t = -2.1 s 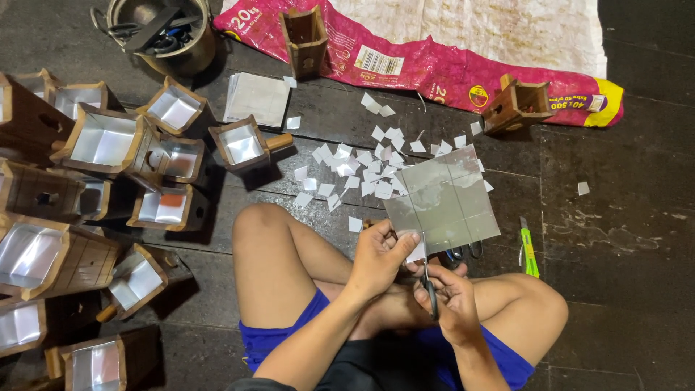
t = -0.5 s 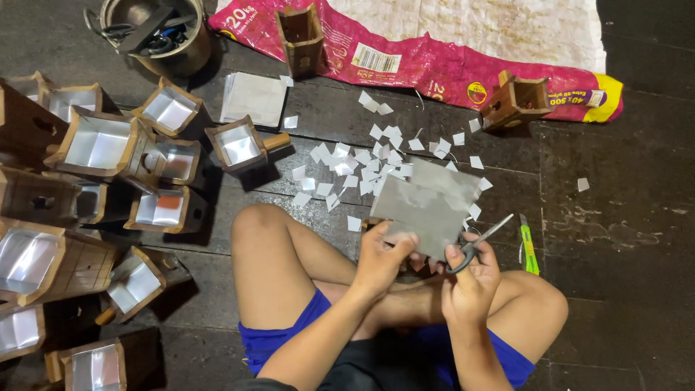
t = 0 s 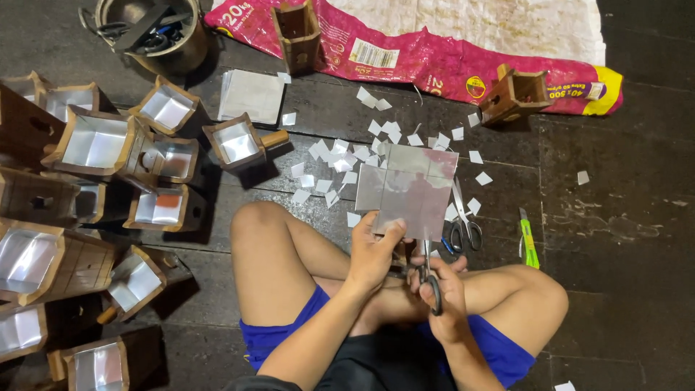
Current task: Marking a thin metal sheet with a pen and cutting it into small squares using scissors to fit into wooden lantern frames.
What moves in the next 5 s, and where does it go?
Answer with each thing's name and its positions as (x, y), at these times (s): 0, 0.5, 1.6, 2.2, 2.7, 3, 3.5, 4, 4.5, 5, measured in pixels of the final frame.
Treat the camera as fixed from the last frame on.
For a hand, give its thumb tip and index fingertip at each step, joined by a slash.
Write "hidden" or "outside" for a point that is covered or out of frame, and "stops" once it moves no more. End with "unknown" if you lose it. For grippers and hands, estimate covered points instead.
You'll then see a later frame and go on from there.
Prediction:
thin metal sheet: (409, 192) (413, 199) (416, 200) (416, 200) (417, 200) (415, 200) (414, 198) (396, 189) (433, 208) (433, 205)
left hand: (400, 227)/(400, 220) (405, 233)/(401, 231) (408, 236)/(403, 231) (409, 238)/(404, 231) (409, 239)/(404, 230) (407, 237)/(401, 232) (407, 236)/(404, 230) (391, 223)/(378, 207) (400, 231)/(401, 217) (402, 229)/(404, 218)
right hand: (425, 288)/(417, 262) (426, 284)/(413, 260) (421, 289)/(414, 265) (419, 288)/(414, 265) (419, 288)/(413, 266) (414, 286)/(413, 264) (415, 286)/(414, 265) (414, 295)/(397, 268) (414, 286)/(404, 264) (415, 282)/(403, 263)

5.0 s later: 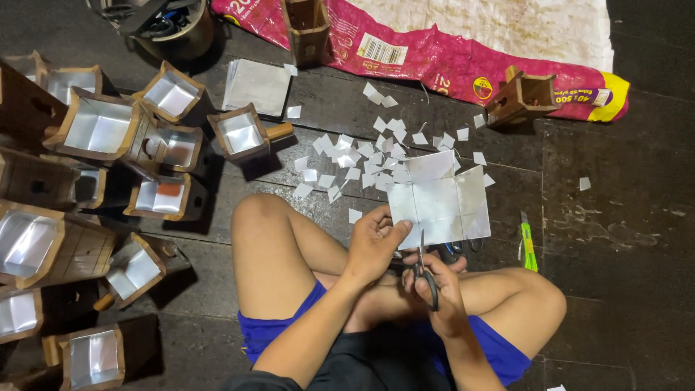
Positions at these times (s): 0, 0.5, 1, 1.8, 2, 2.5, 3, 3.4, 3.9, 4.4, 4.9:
dark-handled scissors: (422, 270) (422, 270) (422, 271) (422, 274) (422, 272) (426, 272) (427, 271) (427, 272) (425, 273) (426, 273) (484, 243)
left hand: (406, 227)/(408, 215) (407, 228)/(408, 219) (408, 230)/(408, 221) (408, 227)/(408, 218) (409, 228)/(408, 220) (410, 229)/(410, 222) (412, 230)/(411, 221) (409, 231)/(408, 223) (408, 231)/(405, 221) (396, 218)/(395, 219) (396, 222)/(396, 206)
right hand: (418, 281)/(406, 261) (417, 282)/(406, 260) (417, 283)/(407, 263) (412, 285)/(407, 266) (413, 283)/(408, 265) (419, 286)/(410, 265) (419, 283)/(411, 264) (418, 284)/(412, 263) (416, 287)/(411, 262) (423, 290)/(406, 261) (461, 253)/(477, 233)

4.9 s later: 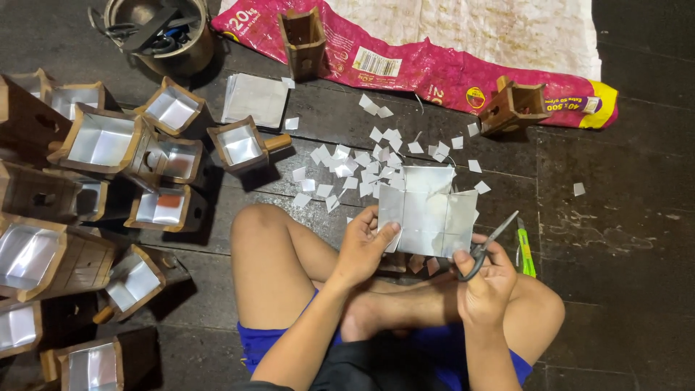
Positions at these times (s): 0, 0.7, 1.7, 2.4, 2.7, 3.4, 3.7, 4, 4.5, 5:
thin metal sheet: (426, 213) (423, 218) (427, 213) (423, 216) (406, 204) stops
dark-handled scissors: (482, 249) (477, 253) (470, 257) (484, 260) (455, 272) (422, 280) stops
left hand: (395, 229)/(396, 213) (385, 242)/(397, 216) (404, 235)/(408, 227) (420, 249)/(423, 246) (402, 232)/(404, 236) (404, 237)/(402, 243) (404, 238)/(402, 244) (404, 238)/(403, 245) (406, 237)/(403, 248) (405, 235)/(405, 241)
right hand: (459, 258)/(475, 240) (457, 261)/(469, 245) (456, 261)/(465, 247) (457, 267)/(474, 251) (440, 290)/(442, 259) (415, 293)/(407, 266) (415, 294)/(406, 266) (414, 295)/(405, 269) stops

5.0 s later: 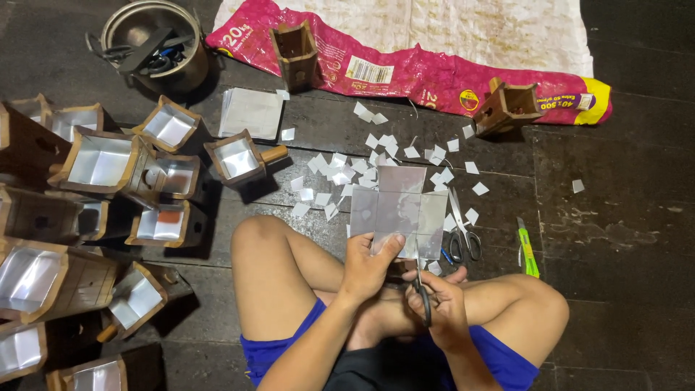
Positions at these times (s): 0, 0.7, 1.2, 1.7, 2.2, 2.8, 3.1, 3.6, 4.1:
thin metal sheet: (399, 213) (402, 211) (404, 214) (402, 212) (406, 210) (402, 202) (409, 207) (414, 212) (414, 211)
dark-handled scissors: (420, 287) (422, 283) (424, 287) (421, 285) (416, 286) (407, 291) stops
left hand: (398, 241)/(399, 247) (402, 241)/(402, 247) (403, 243)/(404, 249) (402, 241)/(404, 246) (407, 251)/(405, 239) (377, 236)/(377, 219) (383, 237)/(385, 221) (390, 244)/(390, 225) (390, 244)/(391, 226)
right hand: (410, 299)/(405, 278) (413, 296)/(406, 275) (415, 300)/(407, 278) (409, 297)/(407, 277) (404, 296)/(401, 275) (401, 307)/(388, 281) stops

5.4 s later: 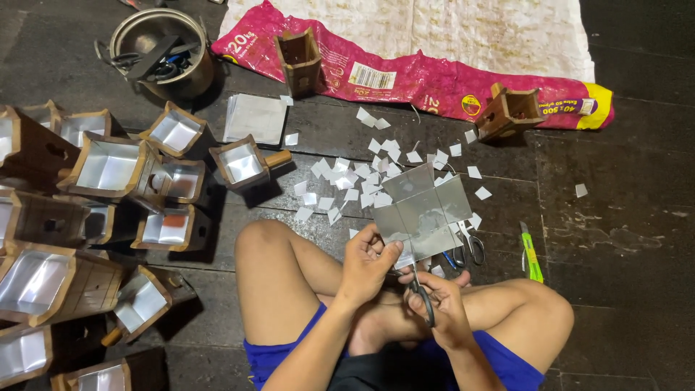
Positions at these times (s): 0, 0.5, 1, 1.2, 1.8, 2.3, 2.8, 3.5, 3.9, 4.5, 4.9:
thin metal sheet: (421, 212) (422, 213) (422, 216) (416, 204) (417, 218) (396, 222) (379, 224) (359, 216) (372, 183) (387, 139) (387, 140)
dark-handled scissors: (417, 286) (419, 286) (419, 288) (421, 289) (426, 277) (440, 289) (445, 239) hidden hidden hidden hidden
small square wooden block: hidden hidden hidden hidden hidden hidden (423, 235) (413, 233) (439, 182) (393, 148) (388, 150)
left hand: (397, 248)/(398, 233) (399, 248)/(398, 234) (398, 248)/(398, 240) (390, 240)/(383, 247) (404, 253)/(406, 261) (381, 244)/(384, 244) (368, 238)/(360, 231) (359, 232)/(348, 223) (364, 193)/(362, 197) (381, 156)/(373, 156) (384, 144)/(378, 149)
right hand: (411, 300)/(401, 280) (411, 300)/(404, 282) (407, 302)/(404, 284) (416, 307)/(400, 278) (430, 277)/(429, 261) (439, 283)/(440, 274) (446, 242)/(453, 235) (416, 246)/(409, 224) (434, 188)/(443, 177) (393, 144)/(401, 133) (391, 148)/(423, 129)

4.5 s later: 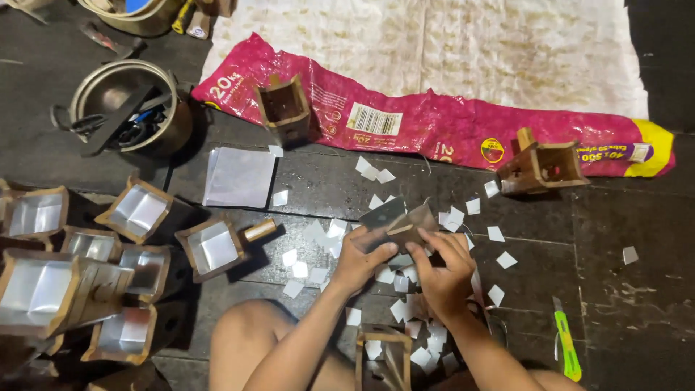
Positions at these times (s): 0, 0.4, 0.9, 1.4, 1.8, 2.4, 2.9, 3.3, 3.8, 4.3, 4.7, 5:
thin metal sheet: (400, 230) (399, 234) (398, 238) (399, 239) (400, 239) (401, 243) (405, 319) (402, 348) (406, 360) (406, 348) stops
small square wooden block: (407, 238) (402, 241) (399, 242) (400, 242) (401, 244) (404, 247) (400, 311) (394, 331) (397, 342) (398, 333) stops
left hand: (392, 248)/(383, 244) (395, 238)/(389, 239) (403, 245)/(394, 244) (397, 243)/(391, 242) (403, 244)/(392, 250) (404, 253)/(397, 260) (394, 322)/(376, 291) (387, 340)/(358, 325) (395, 362)/(374, 320) (396, 347)/(376, 315) stops
right hand: (407, 242)/(417, 231) (402, 254)/(446, 220) (404, 245)/(416, 242) (400, 247)/(411, 253) (406, 250)/(412, 256) (418, 249)/(423, 259) (413, 317)/(421, 285) (400, 372)/(418, 341) (416, 373)/(425, 363) (419, 361)/(427, 356) stops

